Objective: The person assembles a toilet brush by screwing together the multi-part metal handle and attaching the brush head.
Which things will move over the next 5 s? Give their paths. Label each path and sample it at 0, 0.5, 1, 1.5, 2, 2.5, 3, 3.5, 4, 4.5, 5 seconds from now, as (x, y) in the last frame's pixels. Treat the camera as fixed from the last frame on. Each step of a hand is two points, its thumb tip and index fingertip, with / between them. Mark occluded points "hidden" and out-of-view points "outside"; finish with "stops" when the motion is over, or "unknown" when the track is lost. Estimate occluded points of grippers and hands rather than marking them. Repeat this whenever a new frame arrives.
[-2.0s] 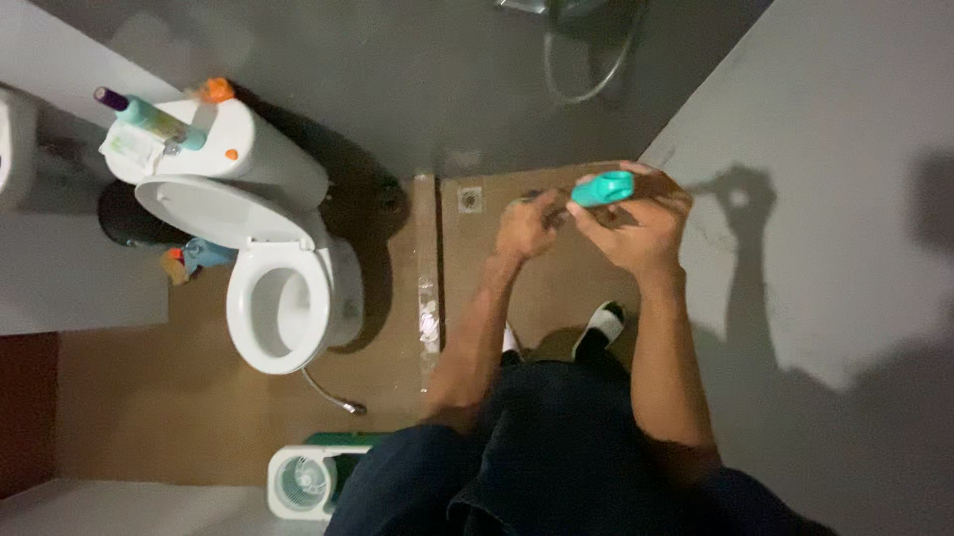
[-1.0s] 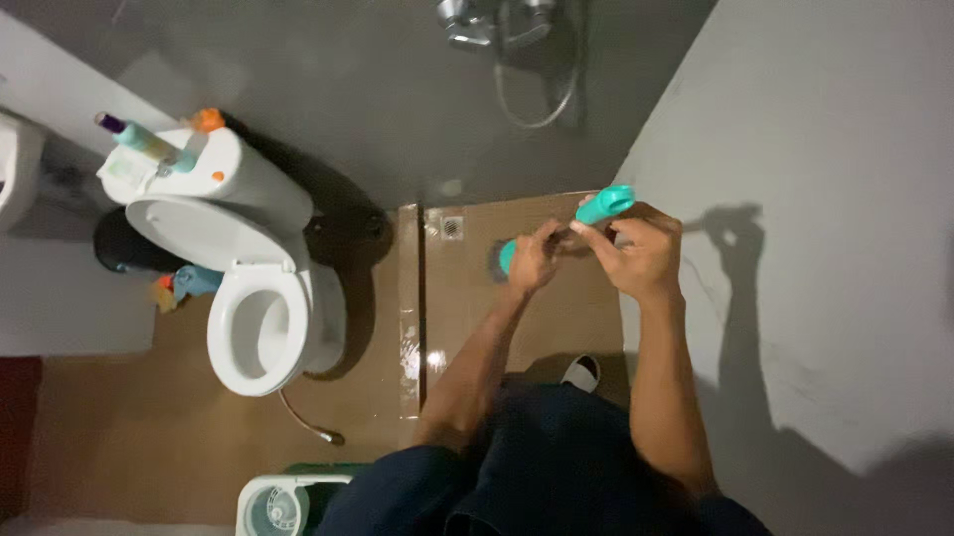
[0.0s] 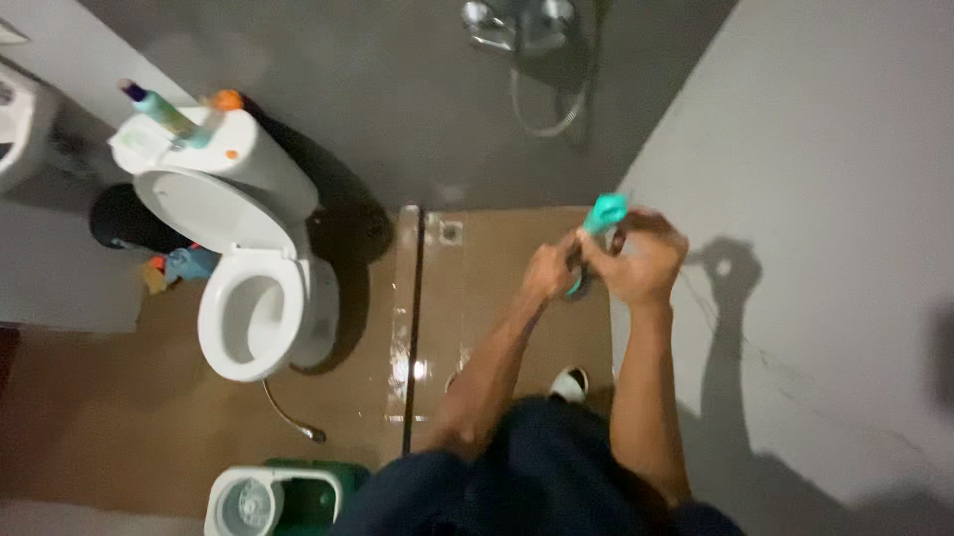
spin mop with metal pole and teal grip and head: (586, 238) (431, 257) (438, 247) (549, 247) (620, 255) (524, 246) (411, 247) (507, 243) (625, 256) (611, 255) (457, 261)
left hand: (572, 268)/(577, 239) (440, 274)/(439, 254) (445, 262)/(443, 249) (541, 259)/(545, 249) (614, 272)/(618, 253) (528, 260)/(529, 241) (421, 263)/(417, 251) (502, 256)/(501, 252) (624, 274)/(623, 258) (599, 270)/(606, 254) (459, 270)/(461, 257)
right hand: (582, 232)/(600, 227) (406, 259)/(418, 239) (431, 258)/(432, 238) (551, 251)/(557, 236) (619, 247)/(643, 236) (512, 240)/(536, 251) (405, 256)/(427, 266) (509, 242)/(514, 230) (623, 250)/(643, 263) (617, 247)/(640, 227) (455, 256)/(479, 261)

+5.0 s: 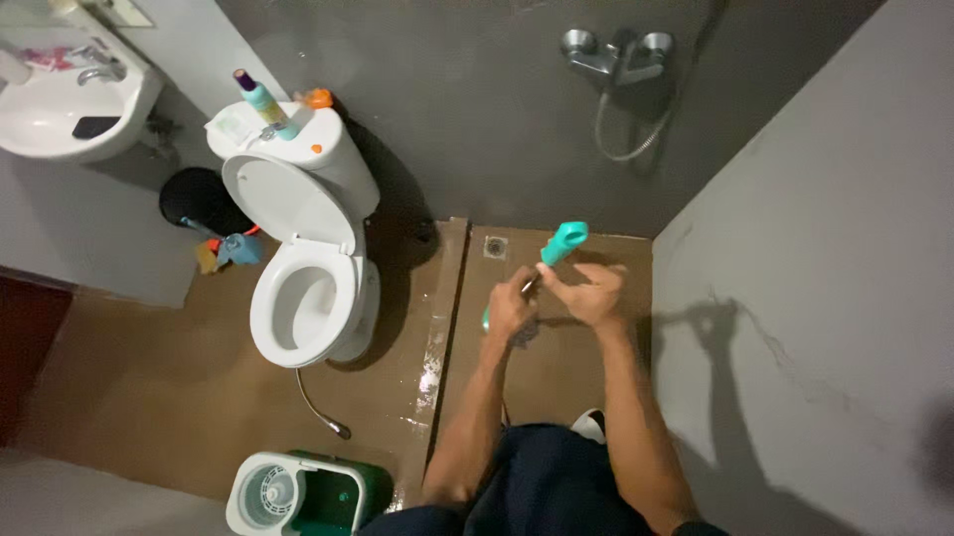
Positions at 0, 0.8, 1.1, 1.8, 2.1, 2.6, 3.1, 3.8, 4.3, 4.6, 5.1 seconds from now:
spin mop with metal pole and teal grip and head: (537, 277) (580, 276) (655, 280) (691, 286) (646, 274) (517, 264) (541, 261) (701, 257) (680, 261) (627, 255) (516, 249)
left hand: (532, 287)/(536, 274) (564, 293)/(568, 275) (636, 295)/(641, 275) (674, 304)/(680, 286) (629, 291)/(635, 260) (510, 286)/(511, 248) (535, 278)/(537, 252) (677, 283)/(681, 259) (655, 285)/(667, 257) (612, 278)/(619, 248) (516, 267)/(514, 245)
right hand: (542, 271)/(565, 279) (598, 267)/(608, 258) (679, 275)/(692, 261) (707, 272)/(736, 281) (657, 262)/(685, 278) (519, 262)/(536, 274) (551, 253)/(563, 261) (721, 243)/(733, 238) (698, 242)/(721, 253) (637, 235)/(658, 241) (521, 242)/(541, 250)

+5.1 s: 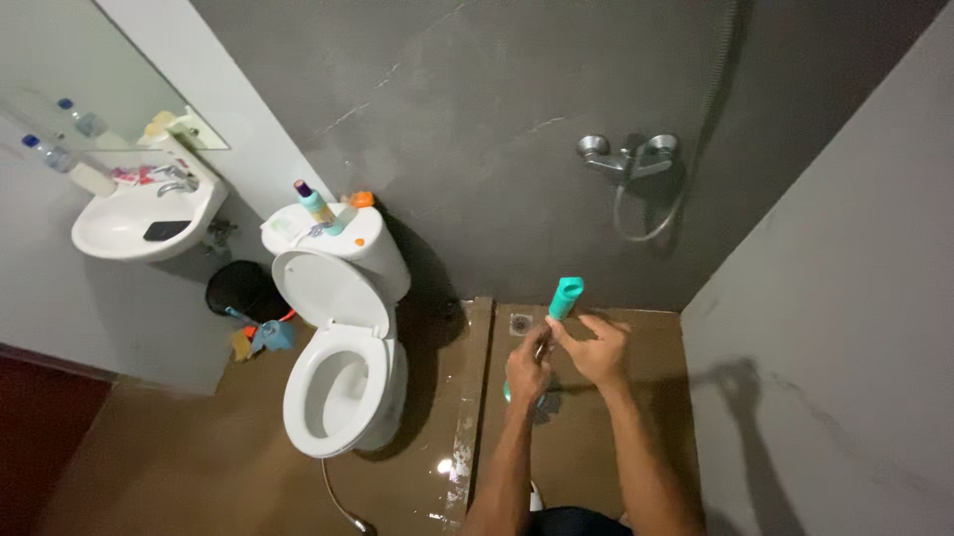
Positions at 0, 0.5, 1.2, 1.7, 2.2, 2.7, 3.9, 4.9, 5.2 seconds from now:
spin mop with metal pole and teal grip and head: (547, 331) (580, 326) (730, 334) (700, 349) (591, 344) (539, 335) (741, 333) (617, 327) (566, 324)
left hand: (547, 348)/(544, 326) (575, 344)/(568, 323) (712, 358)/(712, 334) (681, 367)/(687, 343) (589, 361)/(588, 334) (534, 357)/(530, 331) (725, 353)/(719, 328) (600, 352)/(610, 317) (558, 343)/(558, 312)
right hand: (553, 324)/(573, 332) (590, 318)/(597, 300) (749, 323)/(763, 319) (721, 342)/(737, 339) (591, 336)/(607, 341) (545, 342)/(546, 328) (761, 318)/(778, 301) (621, 313)/(631, 305) (569, 311)/(581, 310)

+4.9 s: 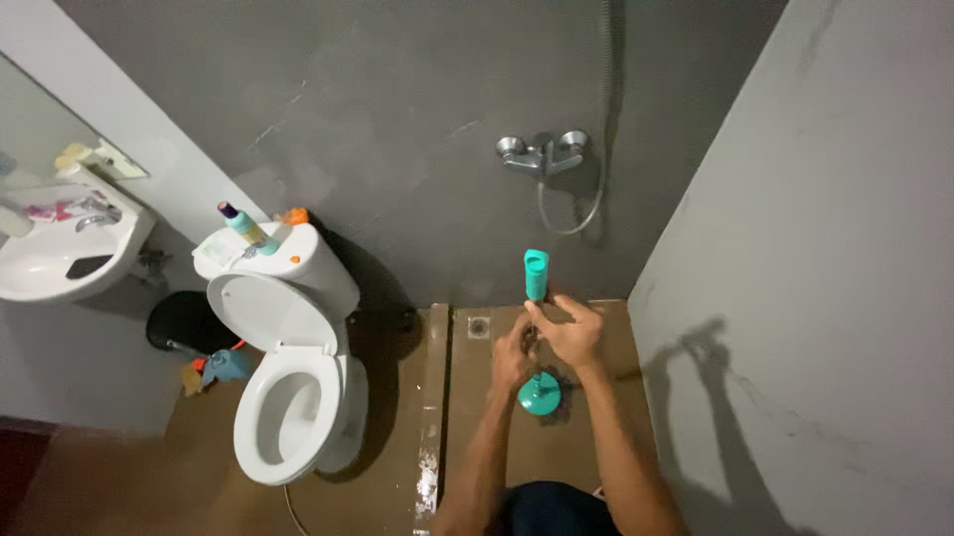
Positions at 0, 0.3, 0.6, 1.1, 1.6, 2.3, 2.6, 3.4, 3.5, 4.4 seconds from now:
spin mop with metal pole and teal grip and head: (535, 319) (489, 321) (475, 322) (540, 309) (628, 314) (613, 321) (540, 328) (474, 328) (483, 329) (635, 322)
left hand: (527, 345)/(533, 310) (490, 340)/(486, 311) (482, 337)/(477, 318) (530, 334)/(531, 311) (613, 338)/(615, 313) (596, 348)/(602, 322) (537, 346)/(536, 322) (471, 357)/(473, 327) (482, 350)/(479, 328) (627, 332)/(628, 317)
right hand: (530, 304)/(540, 296) (483, 308)/(495, 305) (471, 316)/(482, 311) (543, 305)/(556, 306) (637, 305)/(647, 288) (623, 304)/(636, 296) (534, 319)/(550, 321) (471, 325)/(477, 314) (482, 322)/(487, 310) (636, 311)/(652, 289)

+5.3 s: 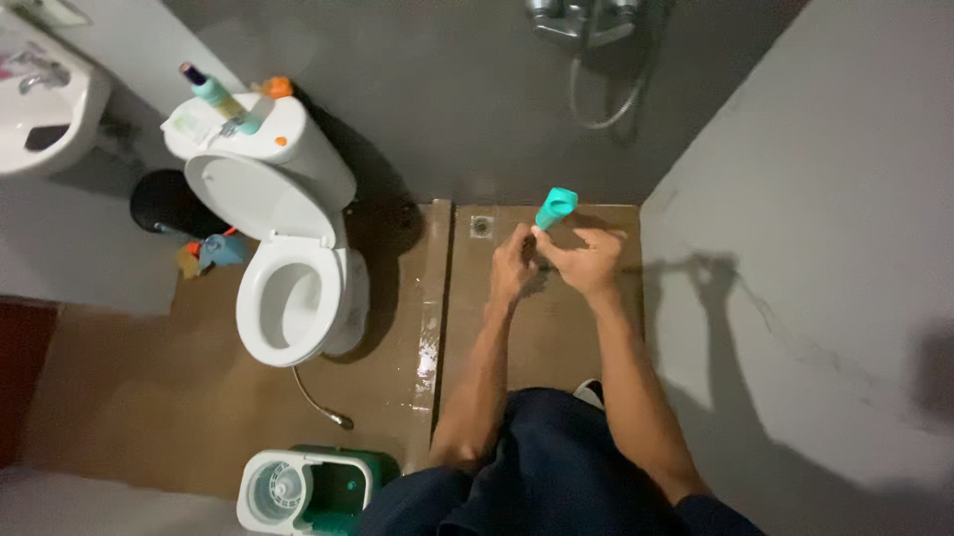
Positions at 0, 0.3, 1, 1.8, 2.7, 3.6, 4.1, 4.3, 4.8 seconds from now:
spin mop with metal pole and teal grip and head: (538, 231) (474, 237) (561, 234) (708, 250) (715, 358) outside outside (693, 497) (654, 319)
left hand: (530, 249)/(531, 236) (473, 254)/(474, 232) (544, 253)/(550, 228) (674, 256)/(684, 247) (697, 363)/(718, 353) outside outside (661, 475)/(699, 486) (636, 315)/(659, 311)
right hand: (538, 231)/(557, 226) (473, 237)/(481, 222) (571, 230)/(584, 216) (741, 247)/(760, 243) (736, 373)/(753, 376) outside outside (718, 517)/outside (661, 325)/(683, 330)

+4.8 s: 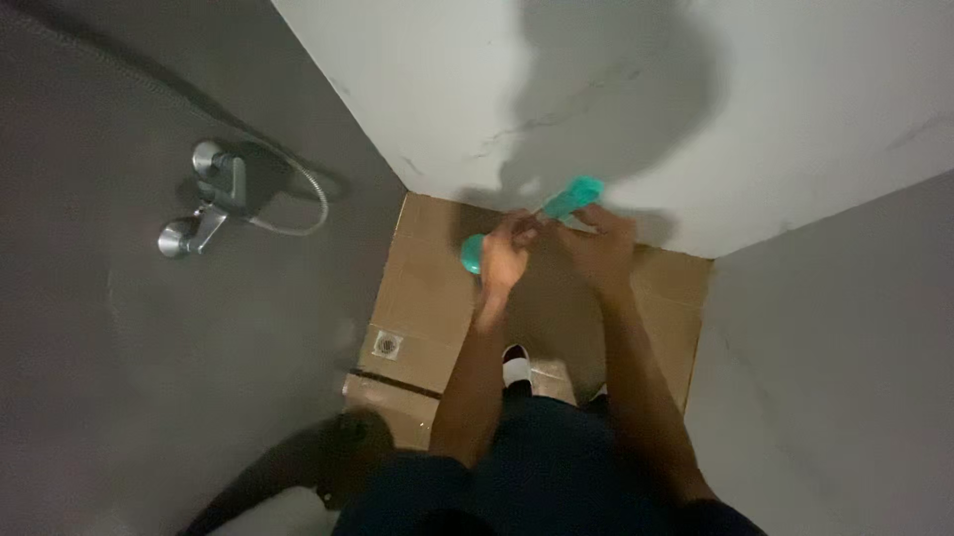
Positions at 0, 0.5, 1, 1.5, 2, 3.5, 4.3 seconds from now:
spin mop with metal pole and teal grip and head: (537, 219) (542, 220) (654, 222) (861, 261) (873, 269) (563, 222) (796, 242)
left hand: (526, 232)/(527, 211) (527, 233)/(529, 217) (636, 241)/(639, 219) (807, 264)/(827, 248) (822, 272)/(840, 256) (549, 241)/(544, 218) (753, 255)/(763, 224)
right hand: (549, 218)/(557, 200) (548, 234)/(551, 204) (680, 238)/(680, 214) (897, 275)/(897, 256) (911, 277)/(925, 265) (581, 225)/(582, 204) (835, 242)/(859, 214)

